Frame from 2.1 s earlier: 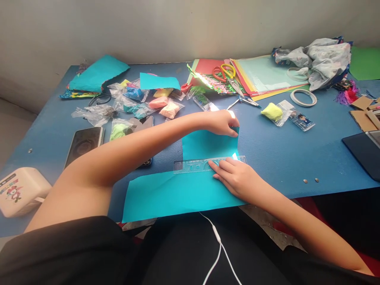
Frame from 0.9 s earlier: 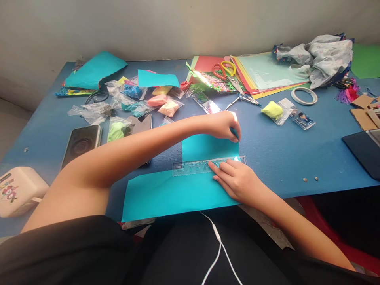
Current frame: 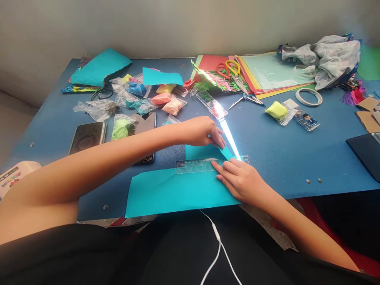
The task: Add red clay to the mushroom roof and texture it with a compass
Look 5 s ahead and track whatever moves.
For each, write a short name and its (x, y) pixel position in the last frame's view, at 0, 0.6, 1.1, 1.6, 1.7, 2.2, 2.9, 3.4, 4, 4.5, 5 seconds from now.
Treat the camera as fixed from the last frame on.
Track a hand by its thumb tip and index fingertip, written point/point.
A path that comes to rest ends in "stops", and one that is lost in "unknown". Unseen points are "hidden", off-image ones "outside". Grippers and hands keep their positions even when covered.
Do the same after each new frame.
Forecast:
large teal paper sheet: (181, 191) (181, 191) (181, 191) (187, 185) (189, 184) (216, 160) outside (214, 66) (211, 93) (238, 112) (220, 9)
square teal paper piece: (209, 151) (187, 145) (165, 150) (134, 156) (132, 158) (139, 167) (199, 174) stops
clear plastic ruler: (212, 165) (212, 165) (212, 166) (211, 191) (212, 195) (214, 174) (308, 1) (225, 73) (229, 115) (264, 132) (253, 91)
stack of colored paper sheets: (272, 73) (272, 73) (272, 73) (272, 73) (272, 73) (272, 73) (272, 73) (272, 73) (272, 73) (272, 73) (280, 64)
left hand: (214, 143)/(222, 152) (165, 129)/(178, 142) unknown
right hand: (218, 175)/(211, 162) (217, 178)/(211, 164) (218, 177)/(212, 163) (213, 207)/(208, 189) (216, 207)/(210, 193) (235, 181)/(224, 175) (301, 60)/(307, 41) (242, 84)/(236, 85) (245, 115)/(239, 119) (265, 132)/(258, 126) (254, 93)/(257, 85)

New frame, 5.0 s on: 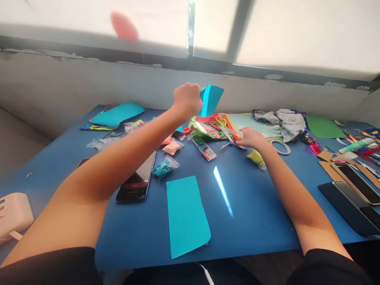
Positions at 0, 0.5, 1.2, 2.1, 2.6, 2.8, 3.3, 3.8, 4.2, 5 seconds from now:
large teal paper sheet: (209, 100) (209, 118) (220, 133) stops
square teal paper piece: (186, 215) (186, 215) (191, 213) (193, 197) stops
clear plastic ruler: (236, 140) (273, 110) (246, 121) (187, 218) (194, 222) stops
stack of colored paper sheets: (252, 125) (256, 116) (242, 132) stops
left hand: (195, 101)/(196, 101) (228, 123)/(231, 125) (186, 178)/(182, 174) (189, 178)/(185, 182) (191, 178)/(191, 181) (191, 177)/(189, 181) (190, 177)/(188, 180) (189, 178)/(185, 181) (189, 178)/(185, 181) (192, 184)/(191, 189)
right hand: (237, 142)/(239, 136) (265, 122)/(263, 126) (244, 143)/(236, 116) (198, 228)/(192, 224) (195, 243)/(191, 229) (193, 243)/(192, 228) (189, 239)/(187, 225) (187, 237)/(186, 223) (186, 234)/(186, 221) (194, 235)/(186, 224)

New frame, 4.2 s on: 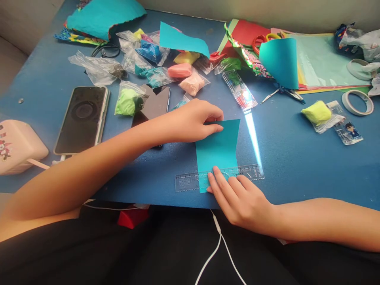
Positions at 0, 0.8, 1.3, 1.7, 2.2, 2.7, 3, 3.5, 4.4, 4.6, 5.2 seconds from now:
square teal paper piece: (217, 147) (218, 150) (218, 149) (216, 151) (213, 154) (217, 152) (217, 149) (216, 154) (202, 164) (192, 168) (179, 191)
clear plastic ruler: (219, 177) (219, 178) (219, 178) (220, 178) (221, 176) (220, 177) (220, 177) (220, 177) (220, 177) (220, 177) (232, 176)
left hand: (220, 128)/(212, 133) (224, 137)/(220, 144) (225, 136)/(221, 143) (216, 136)/(224, 143) (204, 132)/(219, 143) (213, 134)/(226, 142) (220, 133)/(222, 139) (214, 141)/(222, 149) (183, 137)/(201, 154) (179, 139)/(191, 155) (187, 180)/(159, 172)
right hand: (209, 188)/(210, 176) (219, 191)/(210, 179) (221, 194)/(210, 181) (221, 195)/(210, 181) (225, 199)/(215, 184) (224, 202)/(212, 185) (223, 203)/(212, 186) (224, 201)/(212, 185) (224, 197)/(215, 188) (225, 199)/(214, 186) (223, 188)/(213, 175)

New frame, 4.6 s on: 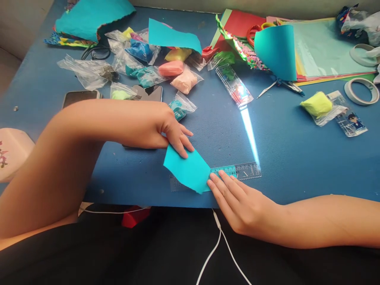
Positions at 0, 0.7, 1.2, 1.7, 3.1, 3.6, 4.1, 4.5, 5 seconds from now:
square teal paper piece: (187, 168) (172, 195) (210, 166) (215, 158) (212, 150) stops
narrow teal paper strip: (218, 176) (217, 174) (240, 117) (252, 125) (247, 126) stops
clear plastic ruler: (216, 177) (226, 175) (239, 111) (243, 115) stops
left hand: (170, 139)/(184, 155) (176, 182)/(149, 174) (207, 146)/(202, 151) (213, 136)/(224, 128) (217, 179)/(231, 177) stops
right hand: (221, 198)/(210, 186) (218, 188)/(209, 174) (249, 119)/(244, 122) (254, 111)/(249, 104) outside outside outside (301, 94)/(292, 88) (308, 95)/(303, 80)

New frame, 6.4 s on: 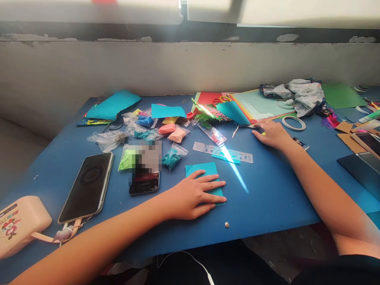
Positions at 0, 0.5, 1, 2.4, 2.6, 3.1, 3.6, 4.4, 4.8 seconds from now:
blue and silver drawing compass: hidden hidden hidden (360, 141) (360, 141) (342, 141) (327, 140) (190, 174) (192, 169)
left hand: (213, 206)/(225, 203) (214, 206)/(225, 204) (213, 206)/(225, 203) (218, 205)/(225, 183) (218, 205)/(226, 184) (217, 205)/(226, 185) (219, 215)/(222, 217) (202, 183)/(197, 191) (205, 182)/(200, 190)
right hand: (253, 132)/(252, 128) (259, 132)/(253, 129) (261, 131)/(251, 124) (278, 122)/(277, 125) (312, 122)/(320, 122) unknown

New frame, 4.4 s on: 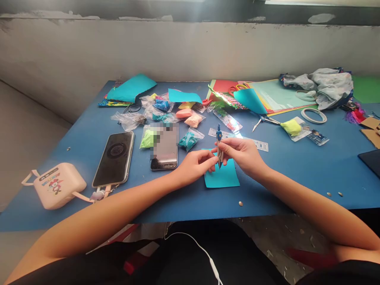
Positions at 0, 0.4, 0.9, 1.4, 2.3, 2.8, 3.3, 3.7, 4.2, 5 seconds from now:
square teal paper piece: (221, 170) (221, 170) (221, 170) (221, 170) (221, 170) (220, 177) (220, 172) (215, 163) stops
blue and silver drawing compass: (219, 146) (219, 142) (221, 140) (223, 140) (226, 133) (243, 127) (239, 133) (231, 128) (226, 122) (240, 138)
left hand: (223, 160)/(216, 169) (226, 159)/(219, 169) (220, 162)/(215, 166) (216, 158)/(214, 161) (212, 155)/(210, 161) (211, 197)/(199, 187) (223, 196)/(207, 187) (219, 181)/(214, 181) (218, 182)/(219, 176) (203, 178)/(208, 176)
right hand: (216, 144)/(215, 148) (217, 144)/(213, 139) (220, 146)/(213, 138) (225, 145)/(218, 146) (224, 138)/(222, 136) (235, 129)/(234, 129) (240, 129)/(243, 127) (233, 132)/(243, 138) (227, 124)/(225, 143) (233, 134)/(227, 150)

